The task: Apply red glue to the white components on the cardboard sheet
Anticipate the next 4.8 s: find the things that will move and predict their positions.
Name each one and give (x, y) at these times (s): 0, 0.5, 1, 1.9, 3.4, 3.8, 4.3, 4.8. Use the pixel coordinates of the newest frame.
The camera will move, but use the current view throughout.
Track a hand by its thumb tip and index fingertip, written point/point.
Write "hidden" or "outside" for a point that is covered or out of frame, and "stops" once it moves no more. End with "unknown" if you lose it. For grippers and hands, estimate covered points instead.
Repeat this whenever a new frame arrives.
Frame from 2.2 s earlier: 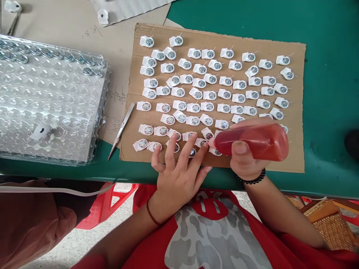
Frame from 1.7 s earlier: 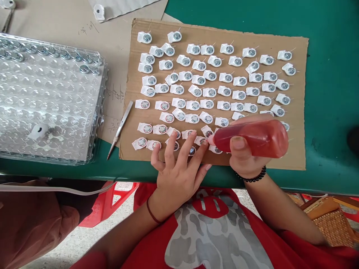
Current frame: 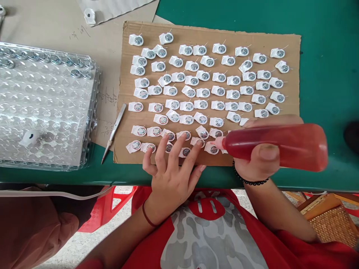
red glue squeeze bottle: (274, 146) (246, 145) (247, 145) (248, 144) (252, 142) (252, 140) (252, 139) (254, 137)
right hand: (238, 143)/(240, 138) (218, 143)/(220, 142) (220, 144)/(221, 140) (217, 144)/(225, 139) (221, 141)/(229, 137) (223, 138)/(228, 135) (224, 136)/(228, 134) (227, 135)/(236, 132)

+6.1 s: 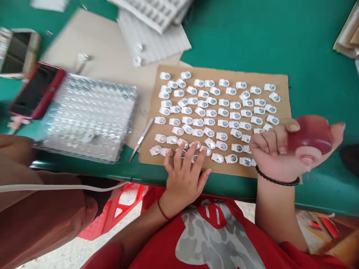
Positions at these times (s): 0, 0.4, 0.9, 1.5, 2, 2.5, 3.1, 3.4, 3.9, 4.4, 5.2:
red glue squeeze bottle: (310, 138) (311, 139) (296, 139) (328, 148) (335, 125) (346, 88) (272, 107) (262, 92) (244, 100) (240, 103) (212, 121)
flat metal tweezers: (142, 139) (140, 138) (128, 117) (130, 130) (93, 118) (131, 30) (188, 162) (188, 156) (186, 152) (187, 153) (188, 155)
left hand: (206, 170)/(206, 151) (139, 164)/(141, 153) (143, 133)/(139, 124) (134, 133)/(130, 126) (47, 120)/(75, 112) (159, 9)/(150, 5) (189, 155)/(194, 155) (189, 148)/(193, 149) (186, 144)/(191, 148) (186, 144)/(191, 148) (188, 146)/(191, 148)
right hand: (354, 120)/(294, 132) (343, 130)/(301, 134) (330, 133)/(291, 132) outside/(316, 139) unknown

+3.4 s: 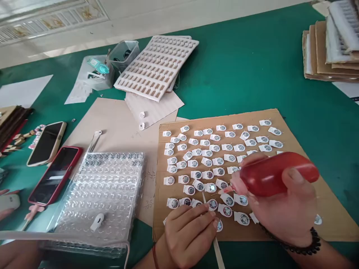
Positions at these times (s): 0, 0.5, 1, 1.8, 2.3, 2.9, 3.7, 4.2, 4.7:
red glue squeeze bottle: (276, 175) (257, 173) (255, 177) (229, 187) (228, 188) (229, 188) stops
flat metal tweezers: (213, 232) (207, 222) (209, 223) (210, 224) (211, 225) (210, 224) (209, 221) stops
left hand: (213, 229)/(218, 224) (210, 222)/(215, 223) (209, 220)/(215, 221) (211, 221)/(215, 221) (212, 219)/(215, 221) (212, 219)/(215, 219) stops
right hand: (280, 167)/(265, 167) (262, 169)/(245, 165) (253, 176)/(236, 170) (215, 193)/(213, 177) (213, 193)/(212, 176) (213, 193)/(213, 176) (213, 190)/(216, 175) stops

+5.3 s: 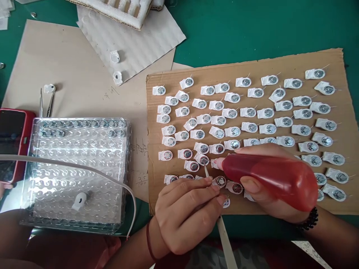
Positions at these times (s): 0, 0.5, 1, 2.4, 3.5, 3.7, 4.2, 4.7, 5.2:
red glue squeeze bottle: (269, 178) (270, 179) (310, 165) (265, 188) (270, 188) (270, 188) (272, 188) (269, 191) outside
flat metal tweezers: (219, 218) (216, 221) (174, 202) (171, 181) (170, 183) (170, 184) (171, 185) (173, 186) (151, 202)
left hand: (218, 202)/(223, 200) (212, 204)/(221, 200) (195, 178)/(201, 180) (195, 172)/(192, 172) (195, 172)/(193, 172) (195, 171)/(193, 173) (195, 172)/(195, 175) (194, 172)/(194, 176) (175, 180)/(171, 191)
right hand: (238, 178)/(239, 159) (237, 180)/(238, 157) (309, 158)/(263, 151) (227, 193)/(217, 172) (232, 190)/(223, 172) (233, 187)/(228, 168) (237, 181)/(238, 168) (229, 191)/(223, 171) outside

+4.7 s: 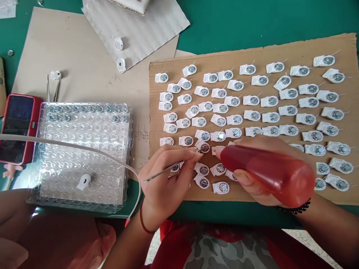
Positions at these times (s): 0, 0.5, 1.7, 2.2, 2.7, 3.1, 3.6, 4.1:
red glue squeeze bottle: (268, 171) outside hidden (338, 148) (350, 149) (349, 152) (333, 156) (301, 164)
flat metal tweezers: (172, 166) (150, 177) hidden (237, 196) (235, 193) (231, 195) (232, 197) (232, 200)
left hand: (193, 156)/(193, 156) (174, 160)/(169, 166) unknown
right hand: (228, 172)/(222, 154) outside unknown

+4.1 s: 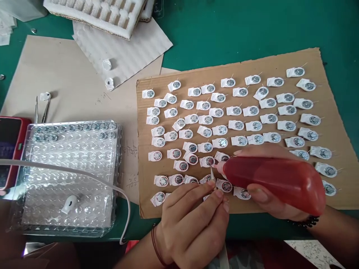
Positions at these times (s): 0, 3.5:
right hand: (242, 185)/(240, 160) (239, 174)/(239, 156)

